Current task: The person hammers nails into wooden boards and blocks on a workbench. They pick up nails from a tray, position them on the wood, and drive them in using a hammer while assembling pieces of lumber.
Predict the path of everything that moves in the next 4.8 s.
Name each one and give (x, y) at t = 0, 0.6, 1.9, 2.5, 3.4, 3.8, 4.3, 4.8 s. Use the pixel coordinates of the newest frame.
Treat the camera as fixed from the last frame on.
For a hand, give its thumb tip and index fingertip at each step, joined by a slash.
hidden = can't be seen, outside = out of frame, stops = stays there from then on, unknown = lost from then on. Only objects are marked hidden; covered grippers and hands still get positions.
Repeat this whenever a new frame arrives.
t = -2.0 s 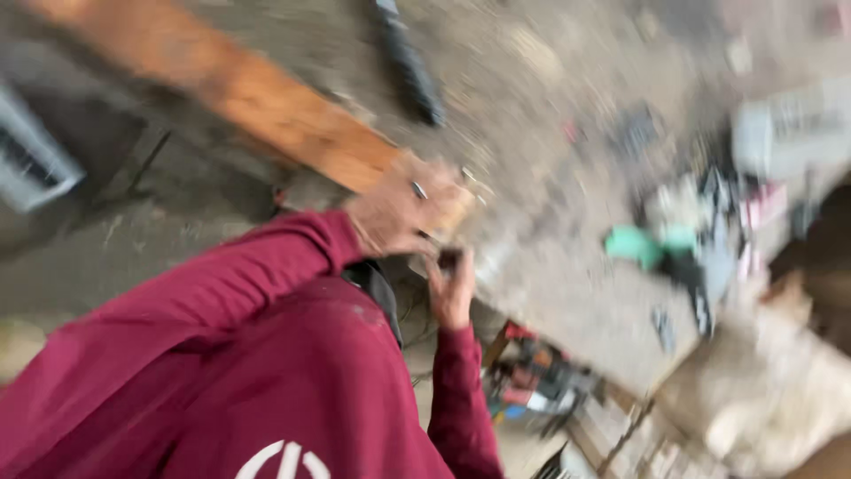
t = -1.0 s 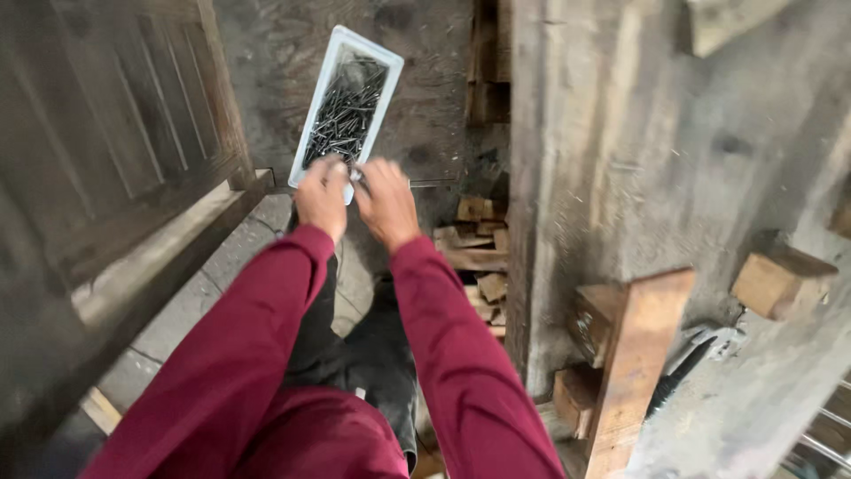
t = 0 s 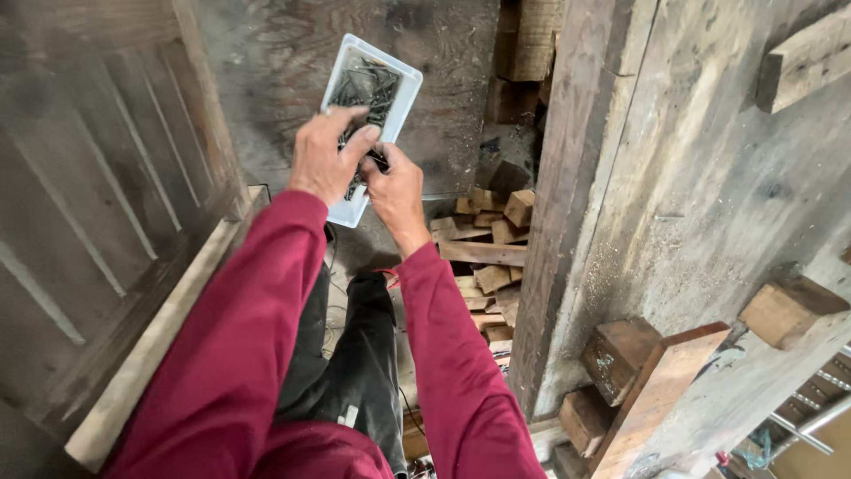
claw hammer with black grip: (719, 359) (719, 359) (719, 359) (719, 359) (719, 359) (719, 359) (719, 359) outside
bunch of dark nails: (376, 157) (333, 139) (328, 140) (416, 260) outside outside outside outside
left hand: (367, 130)/(359, 111) (319, 102)/(337, 131) (306, 104)/(329, 123) (414, 214)/(427, 241) outside outside outside outside
right hand: (365, 160)/(367, 153) (381, 161)/(380, 133) (345, 142)/(344, 136) (449, 316)/(445, 307) outside outside outside outside

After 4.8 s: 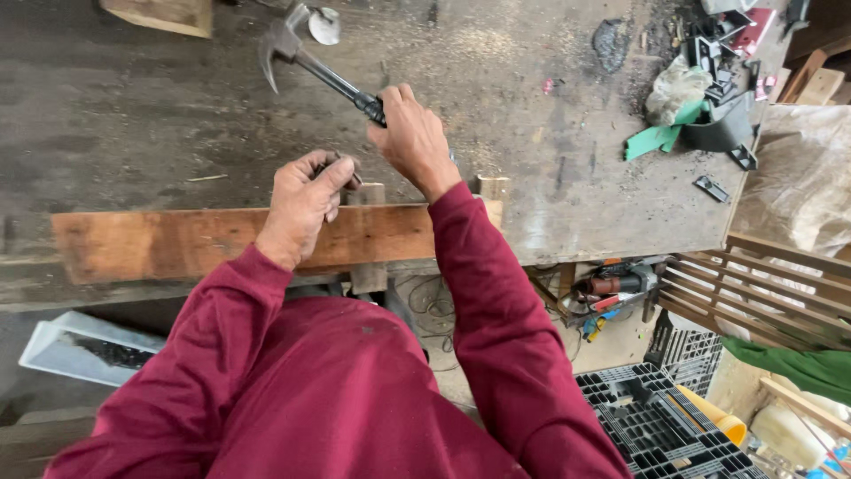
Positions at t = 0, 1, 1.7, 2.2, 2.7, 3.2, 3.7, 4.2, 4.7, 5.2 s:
claw hammer with black grip: (346, 88) (417, 314) (472, 303) (465, 302) (463, 295) (446, 301) (631, 367) (496, 283) (507, 280) (530, 274)
long orange-brown wooden plank: (266, 237) (266, 237) (266, 237) (266, 237) (266, 237) (288, 230) (313, 230) (313, 235) (323, 232) (323, 232)
bunch of dark nails: (326, 168) (463, 231) (472, 229) (472, 232) (458, 213) (454, 216) (454, 207) (449, 209) (455, 206) (455, 202)
single steel nail: (351, 173) (530, 229) (511, 235) (512, 239) (524, 250) (524, 250) (524, 250) hidden hidden hidden
left hand: (341, 161)/(348, 166) (488, 225)/(482, 221) (491, 232)/(489, 227) (491, 234)/(484, 231) (475, 207)/(476, 191) (467, 207)/(459, 203) (464, 198)/(459, 196) (461, 197)/(457, 199) (468, 194)/(464, 193) (462, 187)/(459, 183)
right hand: (369, 118)/(385, 101) (464, 352)/(460, 351) (480, 348)/(476, 348) (486, 350)/(485, 352) (500, 353)/(490, 356) (489, 353)/(489, 356) (615, 413)/(575, 383) (524, 331)/(525, 345) (541, 338)/(533, 345) (555, 338)/(549, 344)

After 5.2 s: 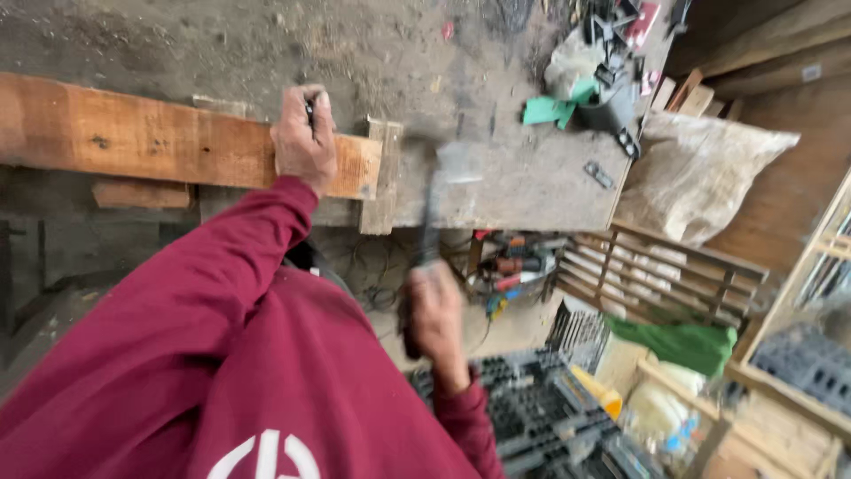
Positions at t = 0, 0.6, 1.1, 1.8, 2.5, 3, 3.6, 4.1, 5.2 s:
claw hammer with black grip: (429, 226) (441, 227) (380, 251) (350, 257) (437, 357) (422, 308) (361, 254) (356, 247) (349, 256)
long orange-brown wooden plank: (153, 138) (151, 143) (147, 149) (138, 134) (135, 132) (130, 134) (137, 121) (131, 116) (123, 120)
bunch of dark nails: (310, 109) (303, 112) (309, 120) (299, 168) (268, 126) (274, 112) (297, 106) (296, 99) (276, 87)
left hand: (315, 90)/(314, 87) (321, 91)/(313, 99) (340, 109)/(328, 119) (328, 179)/(328, 168) (294, 119)/(302, 104) (295, 104)/(297, 105) (309, 92)/(306, 91) (310, 89)/(306, 83) (290, 80)/(283, 67)
right hand: (416, 269)/(412, 278) (413, 282)/(407, 277) (366, 288)/(366, 295) (332, 286)/(333, 297) (373, 368)/(374, 335) (378, 334)/(385, 316) (408, 275)/(419, 254) (408, 268)/(411, 244) (385, 291)/(399, 271)

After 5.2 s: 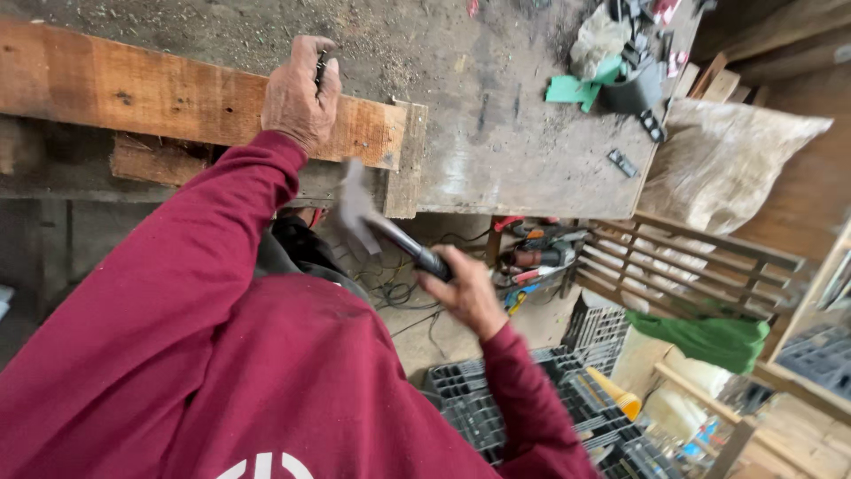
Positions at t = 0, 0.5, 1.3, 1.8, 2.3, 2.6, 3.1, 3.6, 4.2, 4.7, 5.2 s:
claw hammer with black grip: (392, 234) (420, 211) (576, 405) (603, 414) (558, 344) (420, 222) (458, 134) (420, 145) stops
long orange-brown wooden plank: (173, 98) (175, 102) (171, 102) (175, 102) (182, 103) (190, 106) (139, 111) (121, 122) (121, 122) (122, 120) (106, 116)
bunch of dark nails: (320, 69) (310, 53) (301, 52) (295, 48) (301, 50) (310, 47) hidden hidden hidden hidden hidden
large brown wooden block: (13, 144) (13, 144) (13, 144) (13, 144) (13, 144) (13, 144) (13, 144) (13, 144) outside outside outside
small reddish wooden block: (157, 161) (157, 161) (157, 161) (157, 161) (157, 161) (157, 161) (157, 161) (157, 161) (146, 179) (158, 183) (150, 183)
left hand: (335, 62)/(328, 50) (322, 47)/(316, 49) (310, 42)/(306, 45) (303, 38)/(303, 34) (312, 37)/(311, 38) (323, 42)/(322, 45) (97, 29)/(117, 67) (20, 238)/outside outside (72, 158)/(28, 53) (88, 170)/(74, 69)
right hand: (419, 274)/(434, 254) (435, 246)/(438, 253) (505, 348)/(486, 306) (483, 357)/(477, 305) (444, 321)/(437, 289) (387, 261)/(381, 270) (440, 177)/(448, 183) (170, 263)/(206, 202) (96, 203)/(173, 165) (141, 192)/(199, 161) (147, 192)/(180, 153)

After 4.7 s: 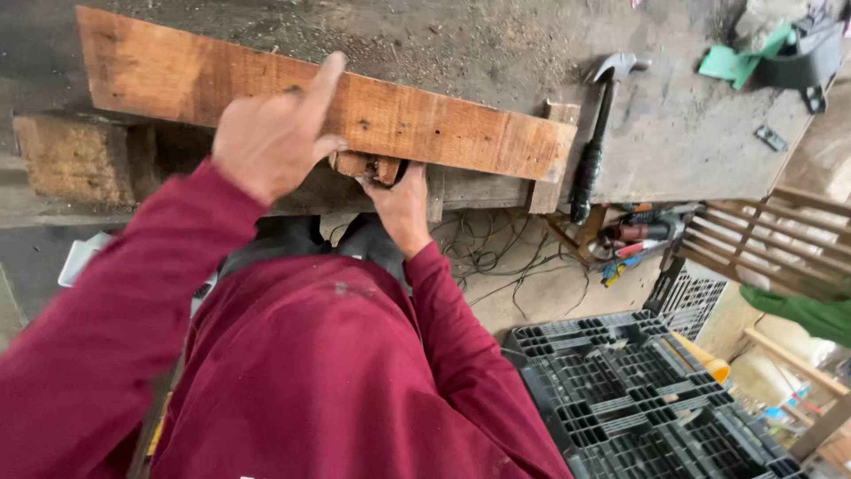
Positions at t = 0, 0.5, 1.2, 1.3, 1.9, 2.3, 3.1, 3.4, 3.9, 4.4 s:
long orange-brown wooden plank: (330, 106) (317, 104) (312, 106) (315, 108) (314, 111) (343, 94) (362, 103) (374, 108) (379, 111) (348, 126)
left hand: (341, 151)/(326, 62) (349, 161)/(344, 71) (344, 159)/(339, 59) (340, 161)/(338, 61) (348, 172)/(342, 71) (359, 152)/(352, 72) (346, 163)/(334, 102) (352, 161)/(340, 97) (350, 167)/(335, 100) (349, 172)/(337, 95)
right hand: (362, 176)/(403, 145) (363, 175)/(388, 138) (362, 147)/(394, 81) (362, 145)/(394, 83) (368, 161)/(396, 81) (389, 167)/(415, 128) (474, 147)/(437, 146) (481, 150)/(444, 142) (483, 147)/(442, 150) (417, 204)/(436, 157)

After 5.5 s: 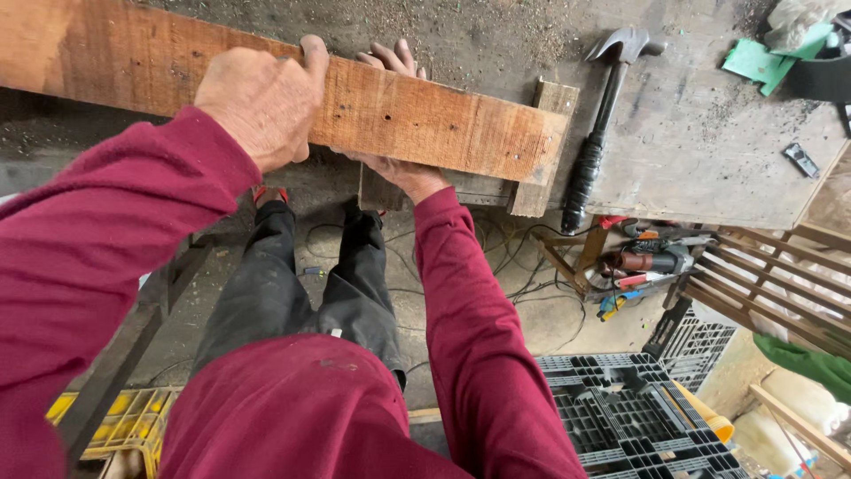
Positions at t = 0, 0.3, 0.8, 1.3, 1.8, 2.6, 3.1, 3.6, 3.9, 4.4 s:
claw hammer with black grip: (600, 122) (600, 122) (600, 122) (600, 122) (596, 108) (606, 128) (639, 169) (426, 241) (410, 238) (415, 242)
long orange-brown wooden plank: (279, 90) (275, 89) (278, 90) (281, 109) stops
bunch of dark nails: hidden hidden hidden (183, 99) (345, 221) (607, 229) (525, 232) (331, 137) (346, 143) (351, 145)
left hand: (297, 131)/(300, 40) (298, 131)/(303, 37) (299, 136)/(306, 31) (218, 99)/(223, 110) (330, 196)/(340, 186) (621, 217)/(621, 212) (534, 206)/(548, 225) (373, 138)/(371, 128) (384, 142)/(383, 129) (377, 145)/(376, 134)
right hand: (329, 145)/(366, 60) (329, 146)/(366, 60) (329, 145)/(368, 58) (430, 256)/(442, 224) (564, 139)/(584, 138) (568, 171)/(597, 162) (591, 213)/(588, 208) (396, 292)/(399, 285) (378, 282)/(381, 288) (400, 284)/(397, 288)

